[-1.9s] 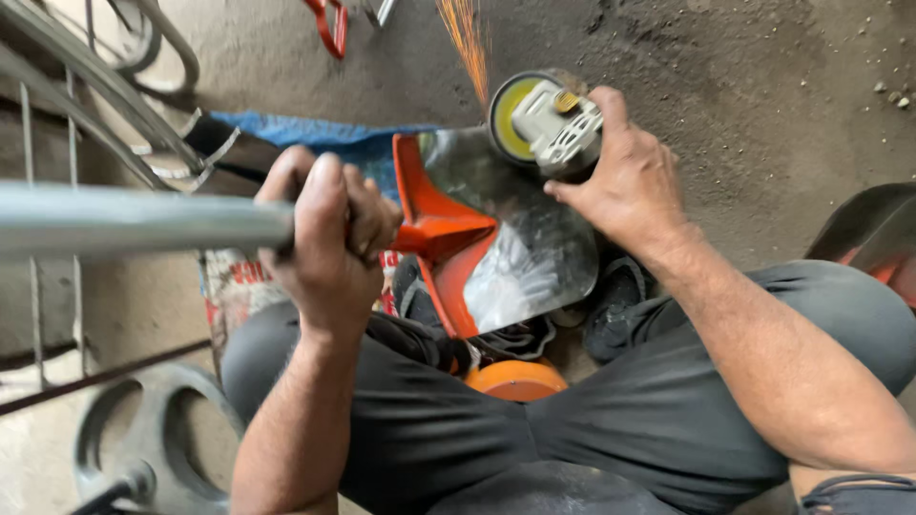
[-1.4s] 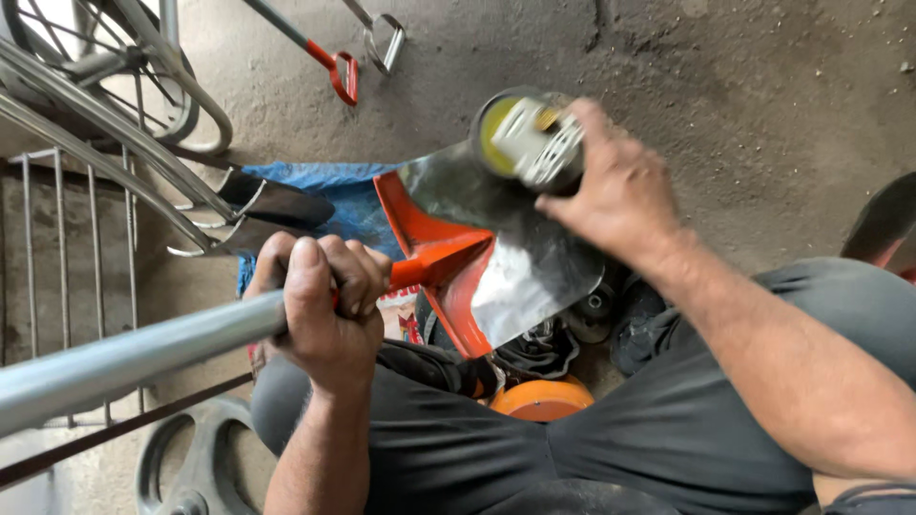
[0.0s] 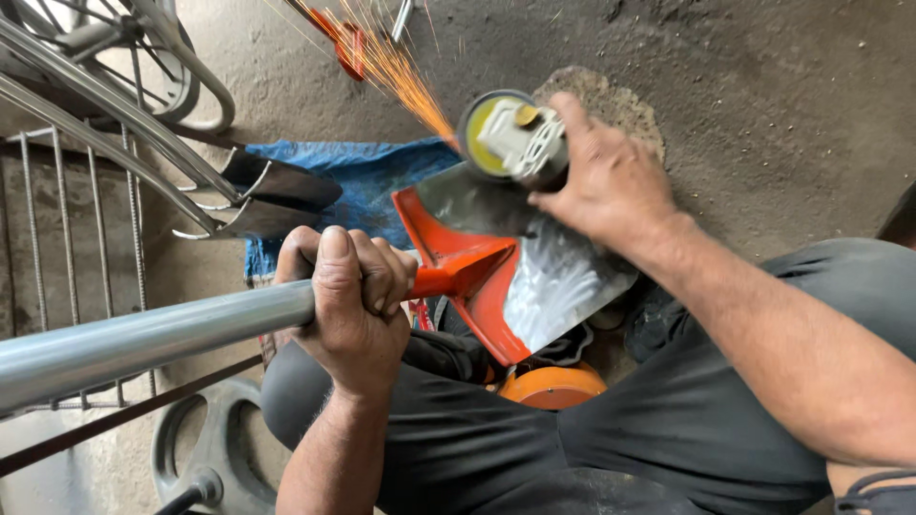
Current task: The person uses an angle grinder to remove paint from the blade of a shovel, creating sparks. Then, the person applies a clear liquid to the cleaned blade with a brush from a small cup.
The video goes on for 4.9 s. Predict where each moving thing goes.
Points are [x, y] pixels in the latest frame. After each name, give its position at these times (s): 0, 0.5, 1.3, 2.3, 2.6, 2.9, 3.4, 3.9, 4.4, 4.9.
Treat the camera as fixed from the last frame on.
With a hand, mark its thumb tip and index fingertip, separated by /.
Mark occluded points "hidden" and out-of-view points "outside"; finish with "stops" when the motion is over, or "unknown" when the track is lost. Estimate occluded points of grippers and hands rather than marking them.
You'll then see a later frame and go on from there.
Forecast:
metal shovel with orange-painted socket: [441, 279] [443, 285] [431, 281] [422, 278] [418, 273] [419, 277] [411, 275] [402, 267] stops
angle grinder with yellow disc: [521, 140] [519, 153] [543, 139] [526, 156] [503, 189] [503, 190] [519, 186] [533, 173] [538, 190] [549, 144]
left hand: [337, 235]/[342, 273] [341, 239]/[346, 276] [326, 239]/[328, 277] [307, 234]/[313, 275] [317, 232]/[326, 276] [316, 234]/[324, 275] [303, 227]/[313, 272] [292, 230]/[301, 272] [278, 235]/[290, 277] [289, 235]/[301, 277]
right hand: [532, 204]/[552, 109] [529, 215]/[550, 118] [551, 205]/[581, 103] [538, 213]/[545, 122] [526, 227]/[523, 146] [522, 225]/[526, 150] [536, 228]/[539, 149] [548, 222]/[558, 144] [554, 234]/[558, 149] [557, 212]/[576, 123]

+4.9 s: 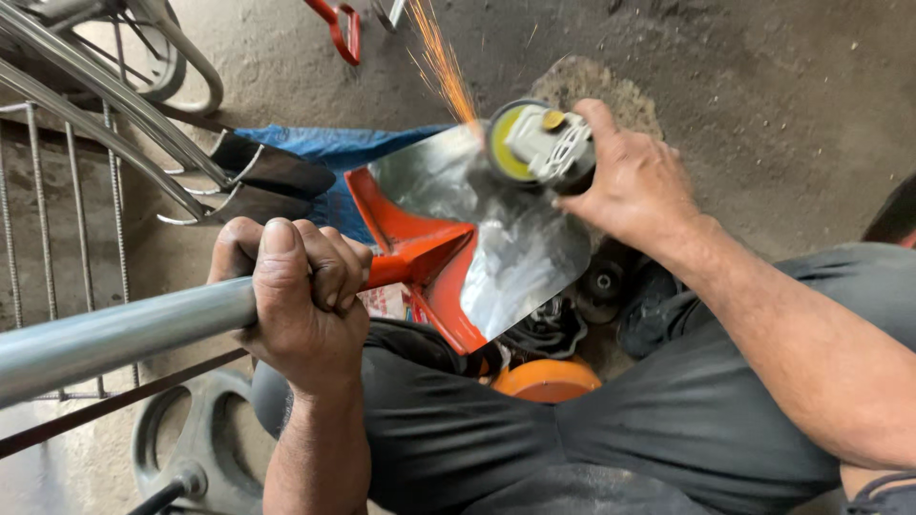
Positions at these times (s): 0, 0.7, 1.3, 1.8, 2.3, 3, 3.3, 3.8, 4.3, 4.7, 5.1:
metal shovel with orange-painted socket: [398, 267] [392, 273] [401, 269] [400, 270] [379, 263] [354, 244] [364, 248] [364, 257] [334, 230] [326, 230] [340, 235]
angle grinder with yellow disc: [547, 145] [532, 127] [541, 109] [546, 91] [574, 105] [519, 160] [527, 154] [520, 132] [520, 196] [530, 184] [529, 190]
left hand: [283, 231]/[294, 274] [284, 264]/[292, 306] [283, 282]/[290, 321] [267, 288]/[278, 323] [240, 284]/[257, 314] [209, 271]/[233, 303] [233, 271]/[251, 304] [251, 269]/[263, 306] [251, 252]/[261, 296] [248, 262]/[256, 296] [261, 257]/[272, 296]
right hand: [555, 213]/[575, 123] [543, 200]/[573, 109] [539, 180]/[580, 79] [546, 160]/[596, 63] [560, 170]/[612, 77] [537, 221]/[554, 118] [533, 207]/[555, 105] [537, 189]/[560, 100] [539, 254]/[551, 168] [538, 253]/[557, 159] [543, 248]/[559, 162]

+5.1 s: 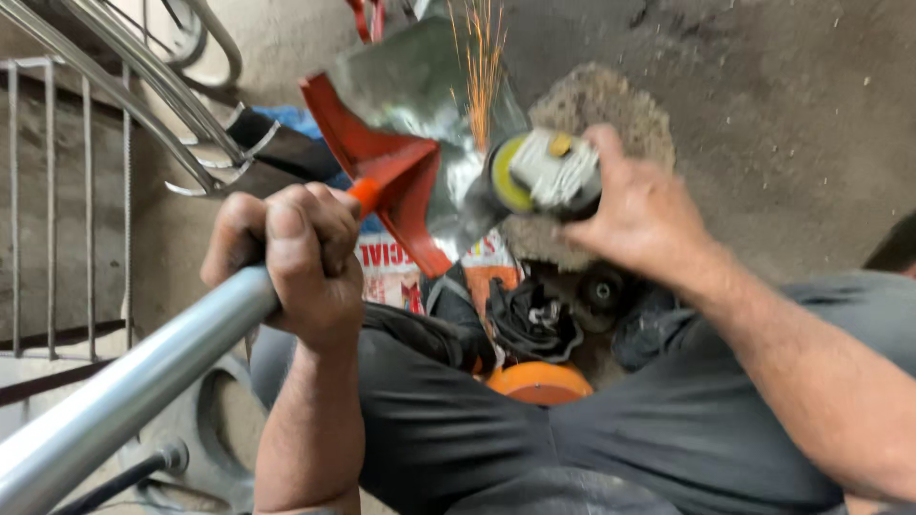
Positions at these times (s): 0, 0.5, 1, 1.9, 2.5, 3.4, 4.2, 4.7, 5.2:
metal shovel with orange-painted socket: [369, 189] [380, 184] [382, 187] [376, 182] [351, 195] [373, 191] [383, 206] [413, 201] [372, 190]
angle grinder with yellow disc: [551, 172] [511, 215] [512, 206] [538, 149] [535, 212] [556, 183] [600, 171] [587, 71] [607, 114]
left hand: [287, 201]/[291, 246] [315, 206]/[314, 247] [329, 216]/[325, 254] [268, 200]/[268, 240] [224, 166]/[231, 214] [266, 195]/[268, 231] [264, 243]/[275, 266] [289, 277]/[290, 292] [214, 256]/[226, 272]
right hand: [558, 232]/[585, 146] [533, 267]/[547, 178] [532, 264]/[547, 172] [559, 211]/[574, 139] [552, 251]/[559, 163] [556, 247]/[582, 161] [591, 223]/[638, 138] [571, 144]/[637, 43] [591, 180]/[649, 84]

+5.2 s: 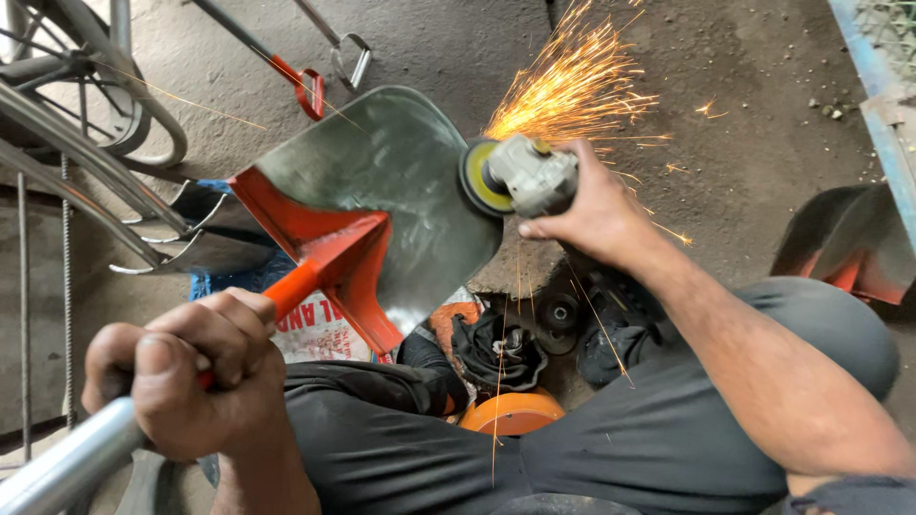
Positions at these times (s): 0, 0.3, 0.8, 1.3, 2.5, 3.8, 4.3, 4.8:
metal shovel with orange-painted socket: [311, 272] [275, 268] [281, 263] [339, 283] [275, 255] [294, 262] [300, 244] [316, 250]
angle grinder with yellow disc: [525, 176] [533, 234] [538, 204] [526, 156] [536, 191] [512, 232] [476, 248] [489, 233]
left hand: [162, 352]/[176, 364] [107, 329]/[124, 345] [107, 342]/[126, 353] [200, 357]/[202, 378] [87, 307]/[104, 326] [149, 284]/[164, 312] [194, 291]/[201, 313] [219, 289]/[228, 317]
right hand: [521, 233]/[557, 148] [545, 290]/[559, 201] [538, 263]/[566, 175] [523, 220]/[564, 128] [543, 251]/[567, 160] [529, 278]/[538, 213] [502, 294]/[506, 213] [514, 282]/[520, 208]

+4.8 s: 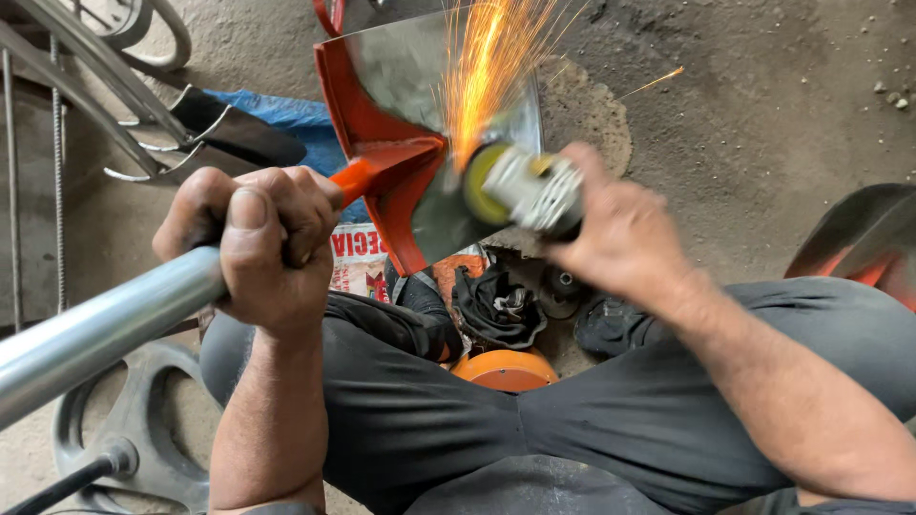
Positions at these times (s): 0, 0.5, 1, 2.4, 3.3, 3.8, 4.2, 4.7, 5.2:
metal shovel with orange-painted socket: [362, 172] [373, 184] [377, 187] [387, 185] [391, 190] [392, 188] [361, 203] [408, 220] [321, 202]
angle grinder with yellow disc: [530, 190] [557, 170] [523, 201] [513, 211] [529, 192] [571, 141] [571, 156] [544, 108] [576, 196]
left hand: [253, 197]/[255, 232] [291, 205]/[295, 247] [319, 218]/[314, 244] [351, 233]/[349, 246] [354, 232]/[351, 256] [308, 227]/[304, 256] [222, 244]/[235, 268] [297, 266]/[293, 288] [140, 230]/[166, 260]
right hand: [546, 246]/[568, 168] [550, 229]/[594, 141] [537, 260]/[563, 172] [523, 265]/[546, 165] [546, 244]/[565, 159] [560, 205]/[609, 118] [562, 221]/[607, 128] [535, 179]/[589, 76] [578, 248]/[600, 176]

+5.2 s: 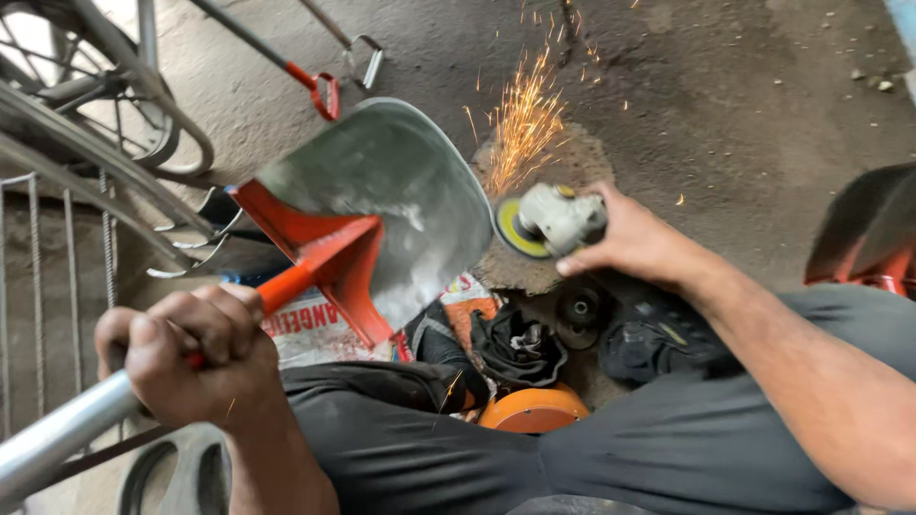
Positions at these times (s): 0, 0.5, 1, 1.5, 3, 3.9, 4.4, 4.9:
metal shovel with orange-painted socket: [303, 273] [270, 262] [290, 263] [367, 271] [399, 286] [316, 251] [312, 260] [305, 269]
angle grinder with yellow disc: [554, 222] [551, 194] [552, 169] [506, 123] [519, 148] [528, 177] [492, 226] [562, 162]
left hand: [148, 325]/[174, 346] [83, 344]/[122, 352] [116, 373]/[139, 381] [268, 342]/[265, 360] [410, 397]/[366, 404] [225, 307]/[237, 328] [198, 312]/[215, 331] [147, 306]/[178, 327]
right hand: [563, 271]/[575, 198] [553, 256]/[583, 166] [549, 233]/[585, 143] [509, 197]/[552, 92] [541, 225]/[555, 105] [539, 240]/[567, 138] [512, 275]/[531, 207] [565, 226]/[603, 134]

